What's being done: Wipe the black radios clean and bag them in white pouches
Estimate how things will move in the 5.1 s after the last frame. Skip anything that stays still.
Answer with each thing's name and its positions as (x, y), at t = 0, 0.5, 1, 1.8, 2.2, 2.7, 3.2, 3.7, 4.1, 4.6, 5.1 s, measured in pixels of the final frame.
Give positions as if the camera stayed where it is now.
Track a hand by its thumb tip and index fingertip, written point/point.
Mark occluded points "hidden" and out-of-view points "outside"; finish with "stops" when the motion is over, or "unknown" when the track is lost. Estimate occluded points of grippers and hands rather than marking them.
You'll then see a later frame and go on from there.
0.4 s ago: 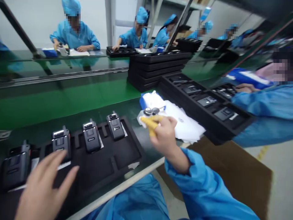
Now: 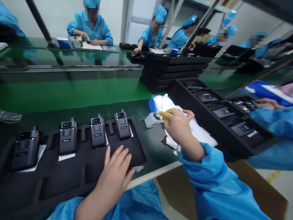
small white wipe: (158, 114) (142, 110) (119, 113) (119, 114) (127, 110) (130, 112) (122, 112) (126, 113) (126, 125) (122, 127) (156, 113)
left hand: (129, 165)/(130, 156) (138, 163)/(130, 142) (137, 162)/(129, 142) stops
right hand: (166, 118)/(159, 117) (151, 114)/(143, 114) (124, 116)/(124, 119) (124, 116)/(123, 118) (130, 113)/(129, 116) (134, 114)/(132, 118) (127, 115)/(126, 118) (131, 116)/(129, 120) (132, 128)/(130, 131) (128, 130)/(127, 135) (161, 121)/(154, 122)

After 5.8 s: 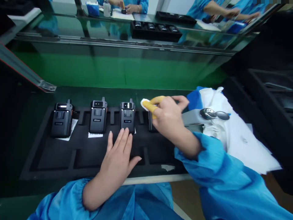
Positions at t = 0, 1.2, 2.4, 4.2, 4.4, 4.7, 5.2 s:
small white wipe: (144, 103) (132, 102) (137, 103) (141, 119) (167, 116) (208, 112) (153, 105)
left hand: (137, 152)/(132, 135) (137, 152)/(132, 136) (135, 152)/(132, 136) (137, 152)/(132, 135) (136, 154)/(133, 141) (138, 171)/(134, 163) (135, 173)/(132, 160)
right hand: (156, 108)/(146, 107) (139, 104)/(136, 109) (142, 104)/(139, 108) (153, 123)/(149, 127) unknown

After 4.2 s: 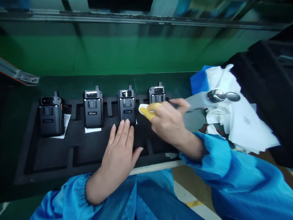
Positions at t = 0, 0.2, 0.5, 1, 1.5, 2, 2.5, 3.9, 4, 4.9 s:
small white wipe: (142, 108) (171, 102) (216, 93) (155, 90) (89, 94) (92, 93) (88, 94) (107, 110) (100, 111) (110, 105)
left hand: (139, 144)/(133, 126) (139, 146)/(135, 132) (142, 162)/(137, 154) (139, 165)/(135, 153) (113, 146)/(105, 130) (111, 145)/(105, 130) stops

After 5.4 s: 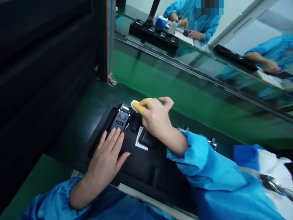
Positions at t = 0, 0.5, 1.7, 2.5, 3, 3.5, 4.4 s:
small white wipe: (134, 105) (128, 109) (132, 104) (119, 121) (133, 124) (168, 149) (240, 201)
left hand: (126, 149)/(124, 134) (126, 148)/(124, 134) (125, 147)/(124, 134) (126, 148)/(123, 134) (126, 147)/(123, 134) (125, 148)/(123, 133) (188, 199)/(212, 203)
right hand: (144, 108)/(135, 108) (135, 110)/(131, 113) (136, 104)/(136, 110) (125, 125)/(127, 131) (138, 128)/(136, 131) unknown

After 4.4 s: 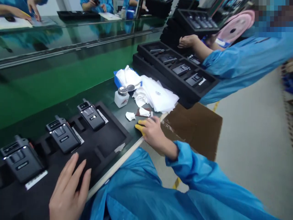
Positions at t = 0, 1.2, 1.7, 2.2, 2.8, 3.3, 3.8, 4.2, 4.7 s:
small white wipe: (145, 112) (145, 112) (144, 114) (132, 104) (114, 89) (89, 105) (87, 100) (99, 102) (103, 112)
left hand: (86, 171)/(87, 159) (83, 172)/(89, 163) (100, 174)/(96, 165) (104, 171)/(100, 161) (122, 148)/(105, 132) (119, 145)/(105, 132) (117, 145)/(105, 132) (114, 144)/(105, 133) (114, 144)/(105, 134)
right hand: (141, 130)/(139, 128) (134, 126)/(129, 129) (150, 111)/(146, 110) unknown

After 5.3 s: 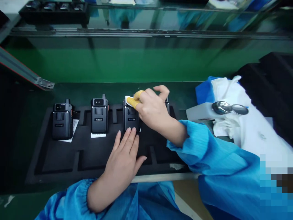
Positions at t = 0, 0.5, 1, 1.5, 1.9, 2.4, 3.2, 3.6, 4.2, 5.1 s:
small white wipe: (128, 100) (128, 100) (141, 111) (142, 119) (116, 101) (104, 103) (108, 113) (61, 105) (74, 101) (114, 101)
left hand: (142, 152)/(139, 136) (142, 151)/(139, 137) (141, 152)/(138, 138) (140, 152)/(136, 137) (113, 150)/(109, 136) (107, 147)/(104, 134) (105, 149)/(101, 136) (70, 149)/(66, 139) (70, 149)/(66, 138) (68, 150)/(62, 137)
right hand: (137, 101)/(133, 106) (139, 101)/(136, 107) (151, 114)/(147, 119) (151, 121)/(148, 127) (122, 104)/(121, 108) (108, 103)/(112, 108) (114, 114)/(115, 118) (61, 104)/(72, 108) (74, 101)/(83, 105) (121, 102)/(120, 103)

